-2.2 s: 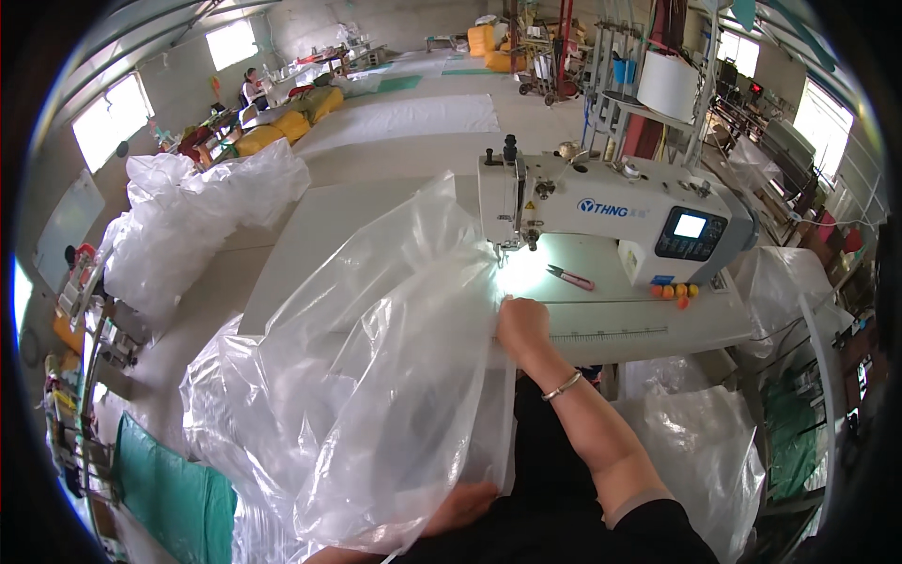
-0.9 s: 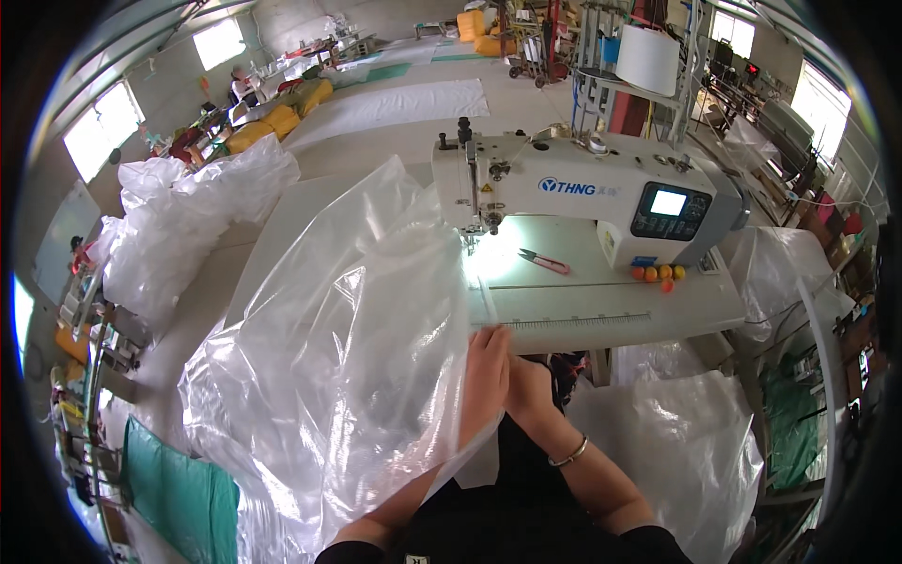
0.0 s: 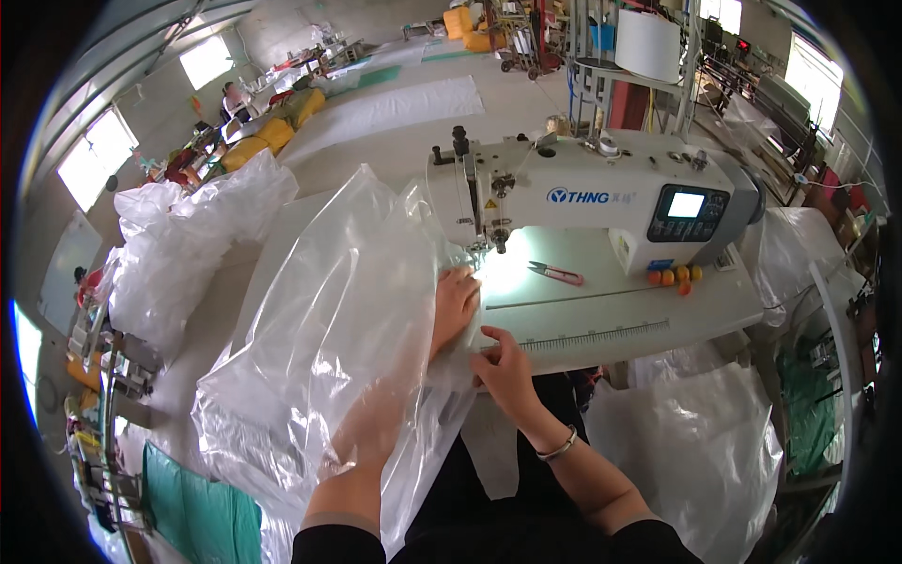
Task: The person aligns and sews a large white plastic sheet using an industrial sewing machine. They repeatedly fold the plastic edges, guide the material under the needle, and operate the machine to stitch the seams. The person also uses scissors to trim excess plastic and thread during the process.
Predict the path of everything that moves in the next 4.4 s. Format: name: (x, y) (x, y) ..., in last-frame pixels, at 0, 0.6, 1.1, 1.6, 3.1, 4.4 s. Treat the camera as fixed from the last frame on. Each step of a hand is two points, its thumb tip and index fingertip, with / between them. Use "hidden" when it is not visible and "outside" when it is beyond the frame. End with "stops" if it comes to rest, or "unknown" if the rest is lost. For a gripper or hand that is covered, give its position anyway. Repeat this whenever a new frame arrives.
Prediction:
large translucent white plastic sheet: (341, 360) (346, 375) (349, 375) (347, 358) (344, 359) (356, 405)
left hand: (476, 295)/(478, 282) (506, 408)/(500, 357) (482, 373)/(487, 356) (463, 328)/(477, 313) (455, 292)/(465, 277) (381, 490)/(374, 491)
right hand: (476, 360)/(477, 346) (518, 408)/(518, 400) (493, 354)/(495, 346) (489, 361)/(490, 340) (477, 314)/(481, 301) (545, 255)/(545, 251)

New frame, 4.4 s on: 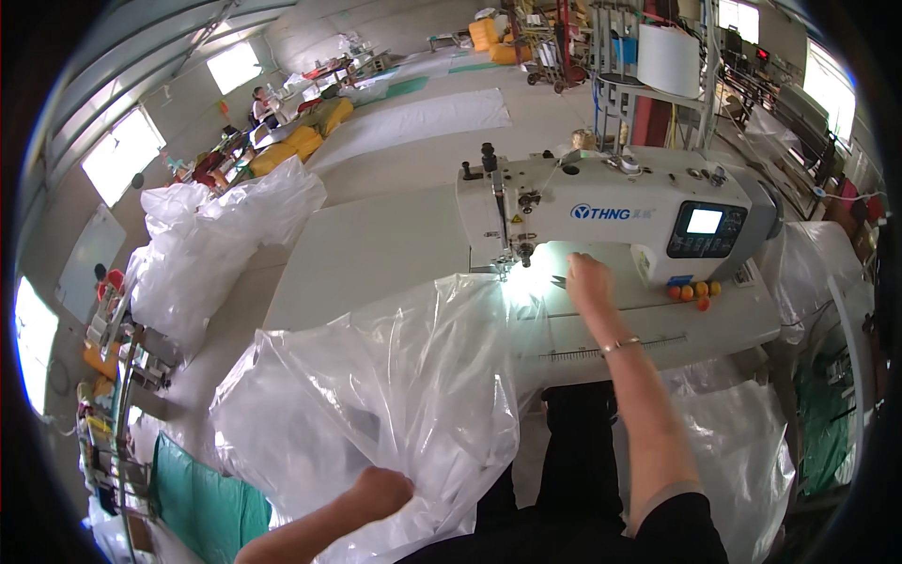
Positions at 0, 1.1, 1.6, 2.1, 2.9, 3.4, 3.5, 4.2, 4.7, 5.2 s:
large translucent white plastic sheet: (378, 409) (377, 393) (389, 381) (320, 367) (350, 371) (340, 372) (340, 372) (349, 378) (338, 402) (315, 409)
pink-handled thread snips: (567, 283) (595, 306) stops
left hand: (396, 493)/(390, 494) (406, 459)/(397, 450) (345, 428)/(340, 424) (222, 340)/(211, 327) (273, 409)/(270, 391) (286, 404)/(290, 378) (303, 434)/(309, 409) (417, 515)/(425, 496) (442, 512)/(445, 492) (461, 502)/(463, 486)
right hand: (570, 270)/(570, 265) (494, 451)/(477, 465) (513, 460)/(505, 466) (412, 498)/(435, 509) (437, 393)/(412, 355) (403, 384)/(390, 334) (400, 370)/(394, 321) (439, 480)/(437, 460) (473, 402)/(474, 388) (424, 434)/(421, 427)

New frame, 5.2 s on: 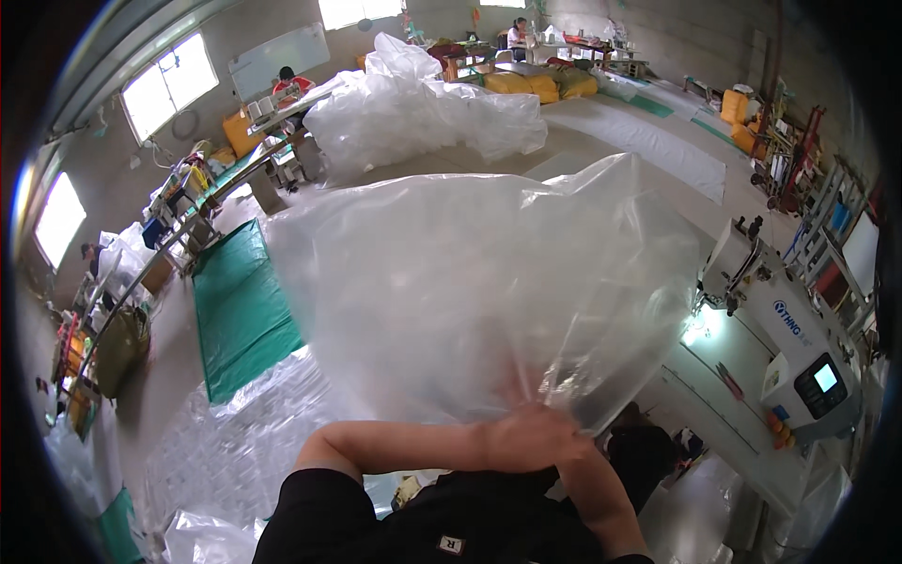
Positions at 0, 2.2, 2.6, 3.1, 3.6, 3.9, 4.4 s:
large translucent white plastic sheet: (486, 296) (571, 328) (574, 313) (558, 309) stops
left hand: (564, 451)/(578, 439) (669, 336)/(674, 330) (671, 327)/(675, 327) (671, 321)/(675, 318) (670, 326)/(675, 319) (668, 345)/(676, 338) (677, 332)/(683, 325)
right hand: (537, 383)/(538, 377) (601, 459)/(598, 472) (691, 357)/(694, 358) (680, 331)/(688, 326) (687, 329)/(689, 329) (697, 329)/(696, 330) (688, 343)/(695, 343)

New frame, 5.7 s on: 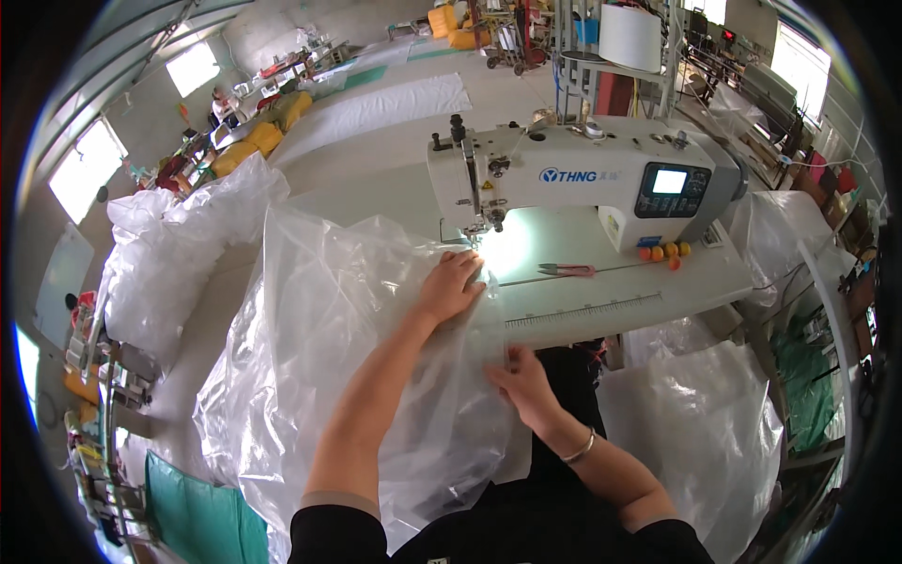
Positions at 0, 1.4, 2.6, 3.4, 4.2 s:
left hand: (479, 285)/(480, 262) (479, 306)/(478, 263) (486, 295)/(475, 259) stops
right hand: (490, 366)/(494, 352) (507, 439)/(500, 440) (504, 400)/(504, 387) (529, 370)/(533, 369) (495, 320)/(493, 305)

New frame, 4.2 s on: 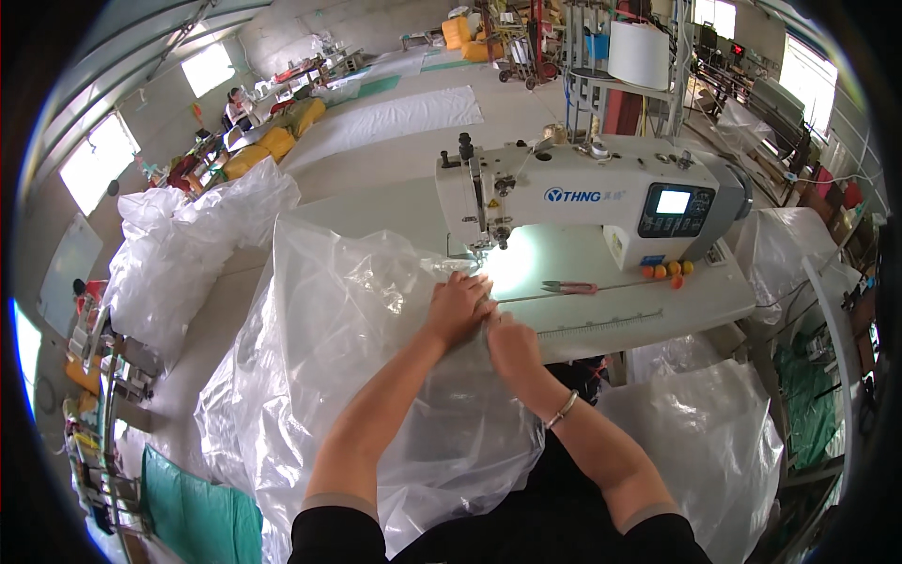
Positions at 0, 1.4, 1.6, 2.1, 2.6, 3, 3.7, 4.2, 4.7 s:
large translucent white plastic sheet: (366, 378) (361, 373) (362, 381) (363, 391) (355, 393) (352, 385) (353, 375) (353, 369) (350, 368)
left hand: (491, 305)/(489, 286) (397, 493)/(392, 484) (458, 468)/(451, 445) (451, 481)/(453, 476) (451, 483)/(445, 485) (496, 493)/(485, 494) (491, 474)/(488, 461) (482, 486)/(475, 448) (417, 435)/(418, 424)
right hand: (498, 335)/(497, 320) (498, 387)/(505, 375) (462, 443)/(462, 433) (460, 509)/(461, 505) (478, 440)/(472, 438) (466, 421)/(465, 424) (493, 379)/(494, 357) (484, 322)/(490, 320) (490, 313)/(495, 308)

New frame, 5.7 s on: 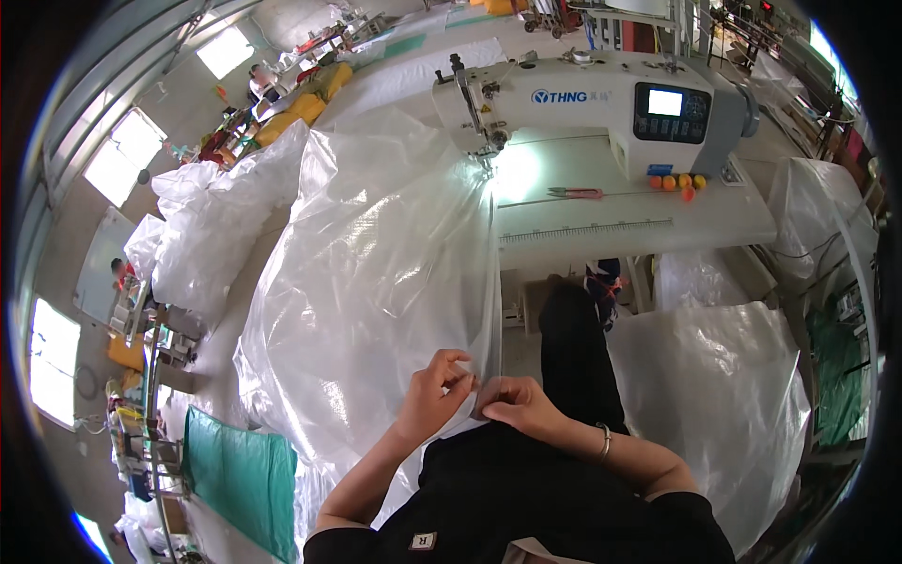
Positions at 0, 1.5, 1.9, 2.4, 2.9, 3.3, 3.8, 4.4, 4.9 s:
large translucent white plastic sheet: (378, 296) (364, 282) (363, 261) (362, 250) (368, 252) (362, 248) (356, 233) (350, 238) (359, 245)
left hand: (466, 375)/(464, 370) (498, 381)/(496, 376) (489, 331)/(489, 324) (489, 262)/(488, 261) (496, 255)/(500, 244) (492, 241)/(494, 227) (488, 199)/(486, 186) (492, 224)/(493, 202) (495, 236)/(500, 219)
right hand: (488, 409)/(485, 411) (504, 247)/(508, 241) (501, 229)/(506, 230) (500, 205)/(503, 204) (514, 256)/(516, 250) (500, 263)/(504, 257) (495, 221)/(502, 218) (465, 305)/(479, 314) (518, 298)/(540, 299)

